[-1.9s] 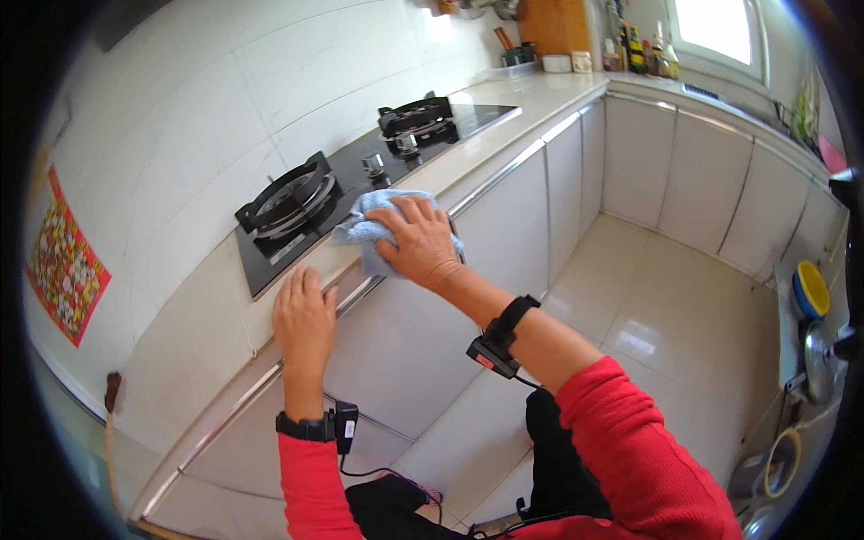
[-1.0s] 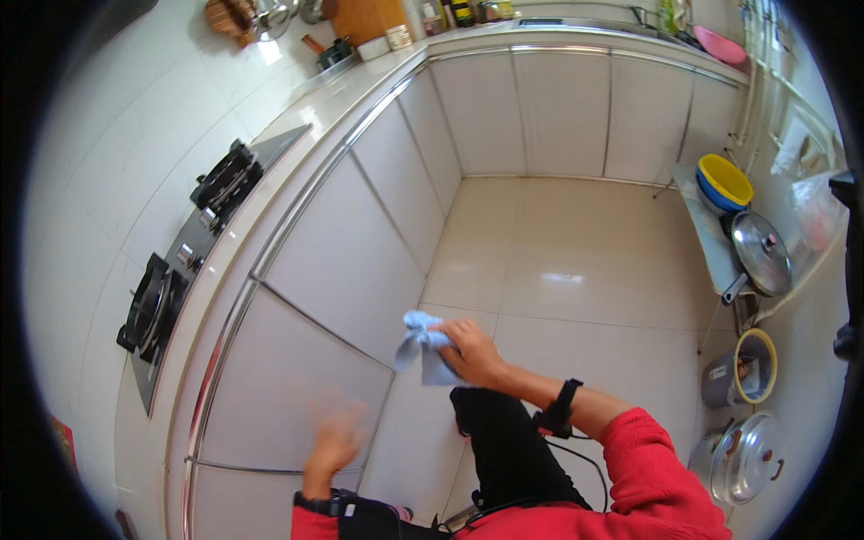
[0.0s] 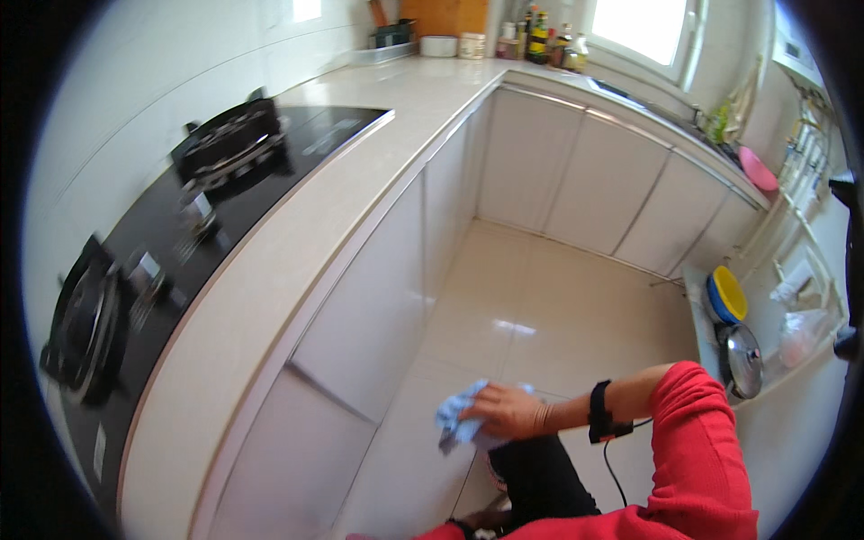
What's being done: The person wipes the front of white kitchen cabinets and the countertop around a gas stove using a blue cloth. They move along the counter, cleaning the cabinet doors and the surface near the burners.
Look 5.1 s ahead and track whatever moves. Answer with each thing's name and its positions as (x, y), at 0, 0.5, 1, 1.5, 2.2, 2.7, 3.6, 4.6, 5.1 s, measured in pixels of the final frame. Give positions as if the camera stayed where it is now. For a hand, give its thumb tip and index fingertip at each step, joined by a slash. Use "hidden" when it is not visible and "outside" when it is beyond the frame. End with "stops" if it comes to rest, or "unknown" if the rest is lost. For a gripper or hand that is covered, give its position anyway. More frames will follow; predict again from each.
light blue cloth: (466, 416) (499, 365) (275, 300) (361, 141) (274, 257) (285, 276) (355, 131) (267, 219) (187, 335)
left hand: (503, 493)/(502, 488) (467, 468)/(466, 455) (235, 368)/(197, 354) (258, 373)/(201, 358) (262, 365)/(210, 348) (269, 366)/(217, 354) (260, 378)/(209, 368) (227, 444)/(173, 438) (210, 480)/(164, 475)
right hand: (484, 424)/(461, 413) (512, 364)/(505, 338) (267, 312)/(256, 276) (360, 130)/(377, 125) (263, 264)/(268, 227) (278, 287)/(271, 255) (345, 126)/(347, 113) (251, 233)/(238, 209) (196, 358)/(169, 339)

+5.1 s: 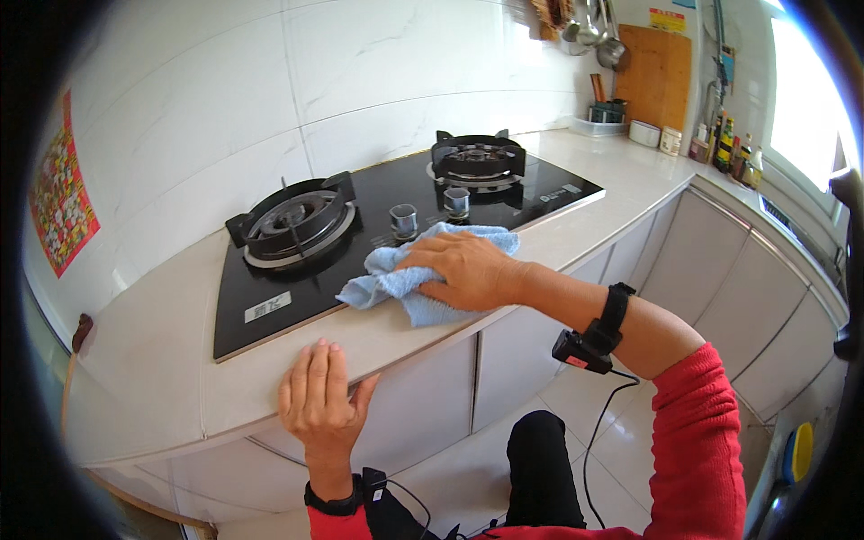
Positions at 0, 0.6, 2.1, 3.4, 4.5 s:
light blue cloth: (421, 274) (571, 195) (559, 204) (576, 194) (455, 257)
right hand: (421, 291)/(402, 270) (563, 186)/(572, 176) (549, 199)/(552, 186) (570, 186)/(575, 178) (444, 273)/(433, 246)

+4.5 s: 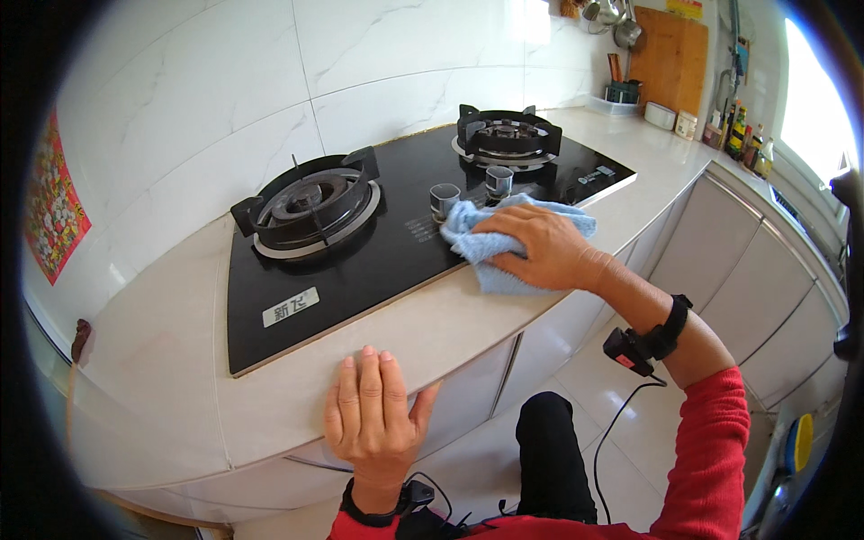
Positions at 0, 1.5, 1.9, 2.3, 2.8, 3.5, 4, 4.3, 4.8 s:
light blue cloth: (502, 243) (417, 278) (484, 239) (558, 206) (531, 229) (609, 176) (602, 184) (577, 209) (594, 178)
left hand: (433, 381)/(381, 355) (435, 376)/(391, 353) (425, 376)/(385, 353) (426, 377)/(383, 354) (421, 383)/(371, 356) (406, 390)/(361, 362) stops
right hand: (491, 260)/(477, 231) (418, 301)/(391, 271) (476, 248)/(465, 219) (547, 205)/(547, 184) (526, 237)/(515, 212) (605, 164)/(608, 157) (593, 181)/(596, 166) (570, 219)/(563, 196) (584, 172)/(589, 161)

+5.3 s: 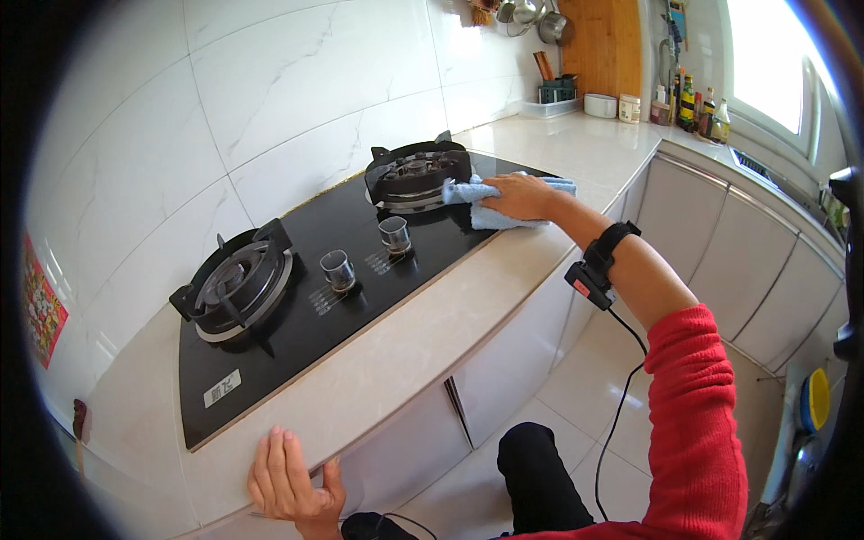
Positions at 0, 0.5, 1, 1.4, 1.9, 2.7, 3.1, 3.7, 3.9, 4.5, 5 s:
light blue cloth: (498, 201) (483, 246) (524, 191) (530, 192) (498, 246) (447, 308) (538, 220) (516, 243) (487, 269) (485, 264) (484, 245)
left hand: (328, 457)/(285, 434) outside/(345, 505) unknown
right hand: (478, 202)/(480, 183) (471, 255)/(460, 231) (513, 188)/(517, 179) (516, 187)/(526, 177) (493, 256)/(478, 229) (439, 317)/(426, 285) (526, 208)/(532, 197) (496, 240)/(502, 215) (466, 269)/(473, 235) (460, 259)/(474, 232) (469, 249)/(482, 207)

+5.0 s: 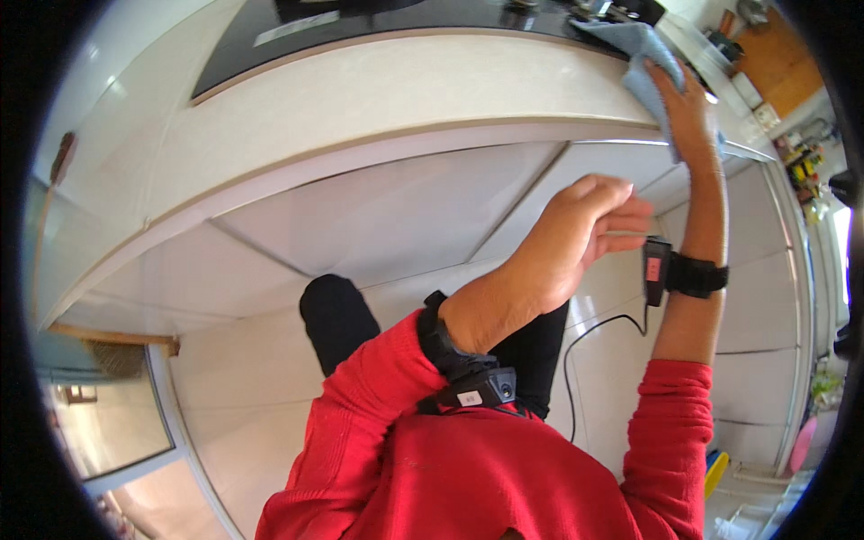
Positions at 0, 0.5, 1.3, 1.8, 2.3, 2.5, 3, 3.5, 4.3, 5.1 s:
light blue cloth: (651, 74) (645, 75) (343, 65) (601, 61) (647, 70) (632, 76) (668, 79) (682, 84) (671, 87) (687, 82)
left hand: (617, 181)/(632, 193) (406, 79)/(392, 58) (370, 158)/(298, 98) (339, 172)/(295, 102) (343, 173)/(286, 104) (339, 173)/(286, 104) (321, 171)/(277, 109) (326, 179)/(274, 112) (333, 169)/(288, 103) (332, 178)/(275, 112)
right hand: (646, 64)/(661, 50) (645, 65)/(656, 54) (320, 85)/(301, 50) (587, 46)/(593, 31) (634, 55)/(641, 44) (610, 69)/(609, 42) (657, 59)/(662, 53) (673, 67)/(681, 62) (658, 71)/(665, 60) (681, 69)/(688, 66)

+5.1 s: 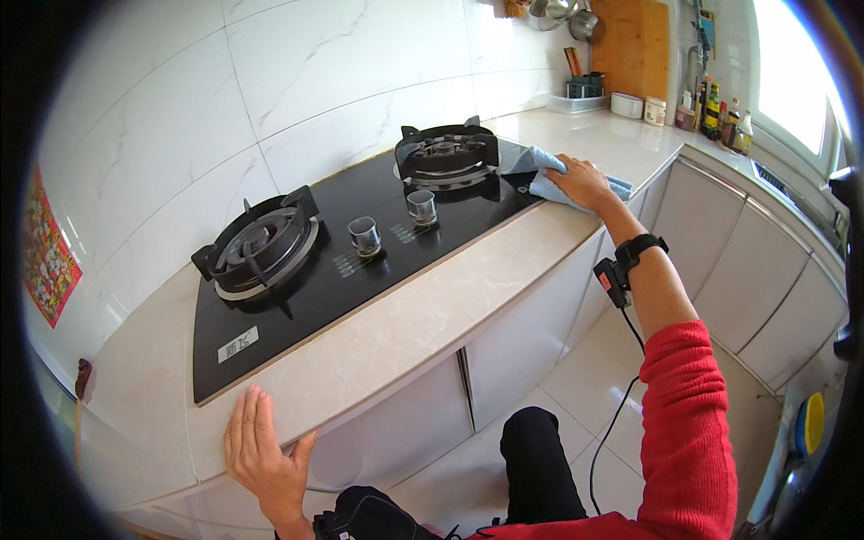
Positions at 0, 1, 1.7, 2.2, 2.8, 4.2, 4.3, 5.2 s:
light blue cloth: (558, 177) (501, 234) (326, 351) (330, 346) (226, 370) (278, 391) (278, 391) (355, 280)
left hand: (314, 428)/(260, 396) (315, 421)/(267, 391) (321, 430)/(256, 385) (395, 373)/(389, 310) (236, 392)/(231, 351) (217, 425)/(192, 388) (217, 433)/(202, 407) (224, 444)/(213, 427)
right hand: (545, 173)/(553, 159) (487, 239)/(480, 210) (301, 354)/(283, 310) (492, 217)/(488, 202) (501, 217)/(498, 203) (439, 284)/(416, 247) (373, 382)/(330, 351) (341, 294)/(338, 265)

